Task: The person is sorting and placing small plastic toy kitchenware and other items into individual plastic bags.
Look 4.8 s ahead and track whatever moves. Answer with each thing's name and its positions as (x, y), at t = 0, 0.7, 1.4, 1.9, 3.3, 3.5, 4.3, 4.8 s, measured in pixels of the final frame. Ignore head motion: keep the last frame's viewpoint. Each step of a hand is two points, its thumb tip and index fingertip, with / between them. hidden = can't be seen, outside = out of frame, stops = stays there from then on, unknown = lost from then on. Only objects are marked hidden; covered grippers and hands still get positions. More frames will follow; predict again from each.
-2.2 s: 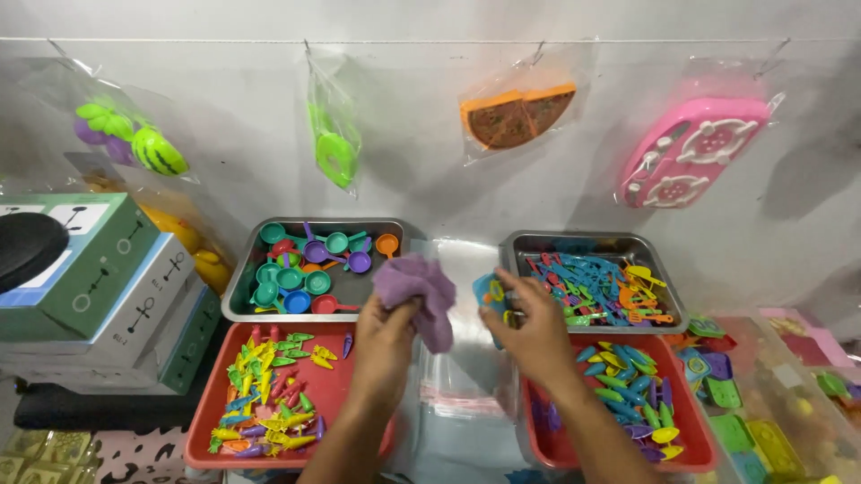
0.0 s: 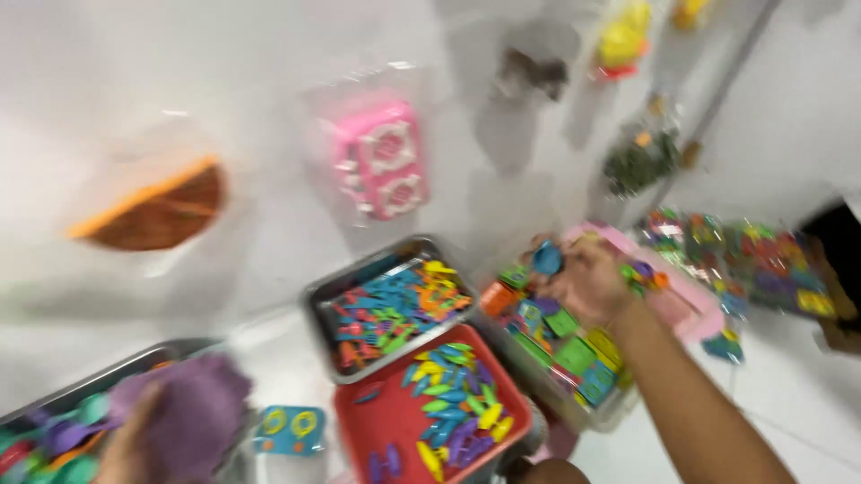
small blue toy pot: (546, 258) (247, 368) (237, 392) (229, 371) (225, 399) (223, 410) (236, 417) hidden
right hand: (568, 251)/(547, 242) (181, 457)/(175, 394) outside/(162, 423) (179, 450)/(146, 393) outside/(164, 417) outside/(162, 412) outside/(174, 422) outside/(152, 426)

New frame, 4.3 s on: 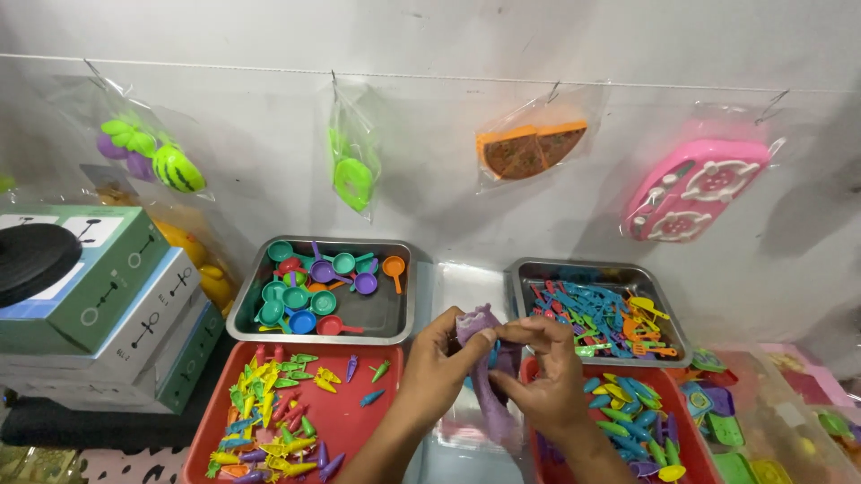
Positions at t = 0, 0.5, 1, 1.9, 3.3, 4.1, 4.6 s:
purple and grey cloth: (490, 370) (493, 367) (491, 378) (401, 313) (428, 310) (457, 325) (477, 330)
blue toy utensil set: hidden hidden hidden hidden (580, 284) (477, 326) (481, 334)
left hand: (487, 337)/(486, 340) (504, 358)/(497, 326) (502, 366)/(495, 349) (359, 286)/(383, 286) (398, 283)/(415, 287) (444, 312)/(458, 310) (461, 325)/(463, 329)
right hand: (489, 380)/(527, 324) (497, 358)/(512, 317) (497, 371)/(504, 324) (522, 349)/(515, 313) (605, 280)/(599, 279) (529, 326)/(521, 296) (555, 311)/(529, 317)

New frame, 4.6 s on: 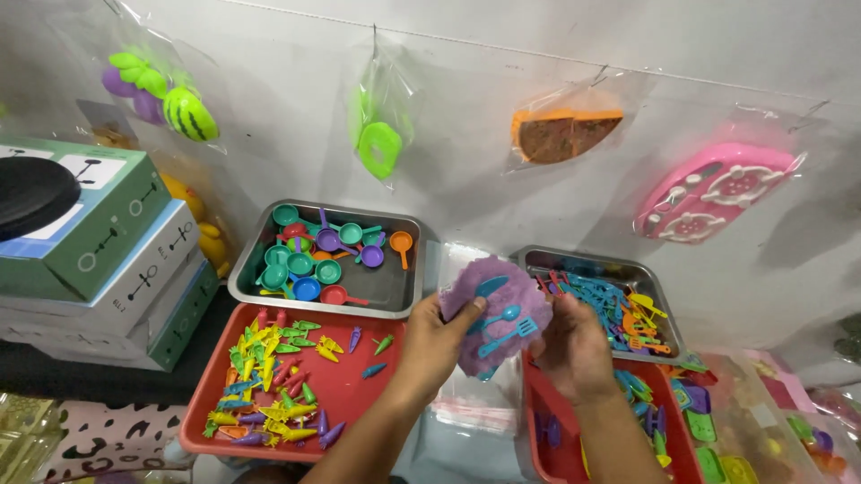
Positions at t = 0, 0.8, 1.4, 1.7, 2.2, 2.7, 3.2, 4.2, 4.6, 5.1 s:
purple and grey cloth: (495, 312) (491, 314) (509, 331) (523, 355) (520, 368) (499, 369) (506, 322) (483, 310) (480, 318) (478, 317)
blue toy utensil set: (499, 316) (501, 332) (529, 346) (538, 355) (558, 355) (566, 383) (536, 342) (517, 279) (508, 318) (512, 283)
left hand: (479, 305)/(480, 310) (491, 322)/(491, 284) (516, 345)/(514, 312) (524, 350)/(506, 342) (499, 334)/(513, 356) (509, 362)/(519, 341) (495, 314)/(503, 309) (477, 297)/(484, 287) (484, 312)/(484, 292) (484, 308)/(485, 292)
right hand: (569, 301)/(542, 304) (515, 335)/(525, 289) (531, 326)/(532, 315) (542, 326)/(542, 321) (569, 335)/(574, 327) (566, 340)/(568, 339) (540, 313)/(568, 298) (529, 316)/(529, 305) (516, 332)/(506, 308) (511, 319)/(503, 309)

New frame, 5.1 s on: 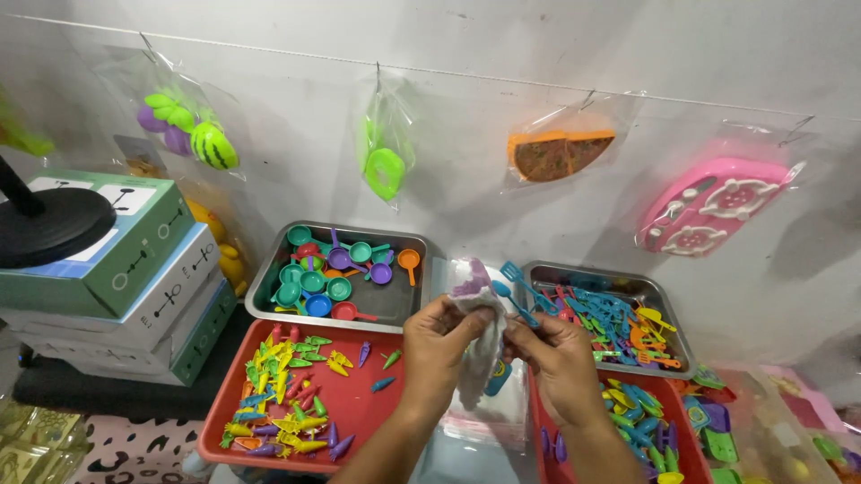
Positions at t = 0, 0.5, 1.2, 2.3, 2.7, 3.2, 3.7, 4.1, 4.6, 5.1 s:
purple and grey cloth: (479, 329) (490, 339) (476, 327) (477, 339) (484, 349) (478, 335) (479, 310) (481, 323) (480, 334) (481, 344)
blue toy utensil set: (514, 296) (499, 280) (506, 303) (496, 301) (489, 307) (506, 304) (497, 317) (507, 334) (513, 340) (514, 355)
left hand: (485, 320)/(485, 305) (495, 325)/(492, 312) (450, 292)/(465, 305) (484, 310)/(485, 311) (486, 316)/(486, 317) (447, 292)/(465, 301) (447, 295)/(472, 295) (480, 315)/(487, 306) (439, 287)/(488, 288) (445, 298)/(486, 298)
right hand: (514, 331)/(506, 322) (515, 330)/(510, 321) (535, 321)/(528, 310) (509, 332)/(504, 321) (512, 332)/(504, 315) (539, 315)/(534, 306) (528, 318)/(523, 314) (523, 315)/(516, 294) (534, 314)/(529, 304) (519, 320)/(514, 307)

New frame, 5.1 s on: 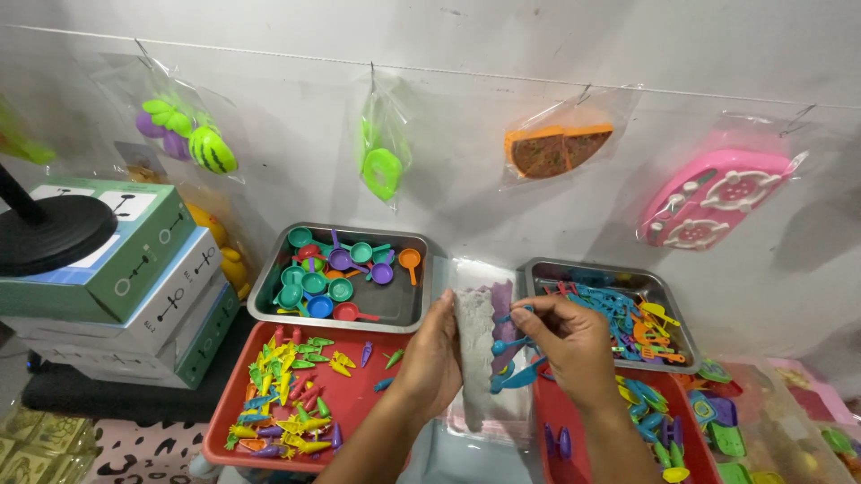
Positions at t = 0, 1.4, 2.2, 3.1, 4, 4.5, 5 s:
purple and grey cloth: (482, 343) (485, 334) (479, 334) (435, 330) (479, 326) (488, 331) (504, 349)
blue toy utensil set: (515, 354) (512, 364) (494, 367) (502, 355) stops
yellow toy vegetable pair: hidden hidden hidden hidden (619, 386) (621, 383) (530, 397)
left hand: (445, 298)/(486, 297) (497, 336)/(491, 332) (488, 322)/(488, 322) (398, 279)/(431, 270) (473, 307)/(486, 321) (490, 320)/(469, 283) (504, 323)/(511, 308)
right hand: (519, 318)/(515, 306) (516, 329)/(507, 314) (507, 340)/(498, 305) (523, 330)/(520, 304) (637, 403)/(639, 385) (636, 382)/(638, 375) (549, 394)/(545, 390)

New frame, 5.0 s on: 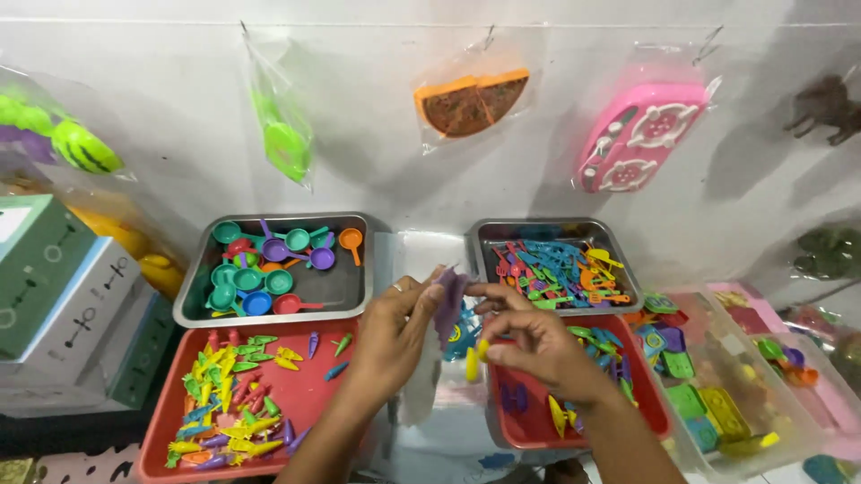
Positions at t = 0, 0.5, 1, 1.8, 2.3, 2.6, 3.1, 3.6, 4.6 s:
purple and grey cloth: (444, 316) (443, 315) (449, 329) (433, 320) (443, 321) (431, 328) (443, 314) (448, 309) (396, 285)
yellow toy vegetable pair: (476, 359) (455, 291) (456, 289) (443, 299) (460, 290) (461, 291) (471, 305) (456, 278) (460, 270)
left hand: (438, 291)/(447, 274) (388, 276)/(434, 277) (438, 303)/(436, 293) (421, 289)/(417, 315) (435, 316)/(438, 293) (439, 310)/(445, 304) (413, 284)/(436, 279) (453, 307)/(455, 288) (359, 262)/(375, 262)
right hand: (494, 353)/(490, 350) (473, 294)/(459, 285) (460, 304)/(459, 297) (448, 311)/(448, 312) (458, 303)/(455, 291) (459, 309)/(457, 293) (475, 302)/(477, 300) (459, 291)/(455, 283) (467, 291)/(469, 282)

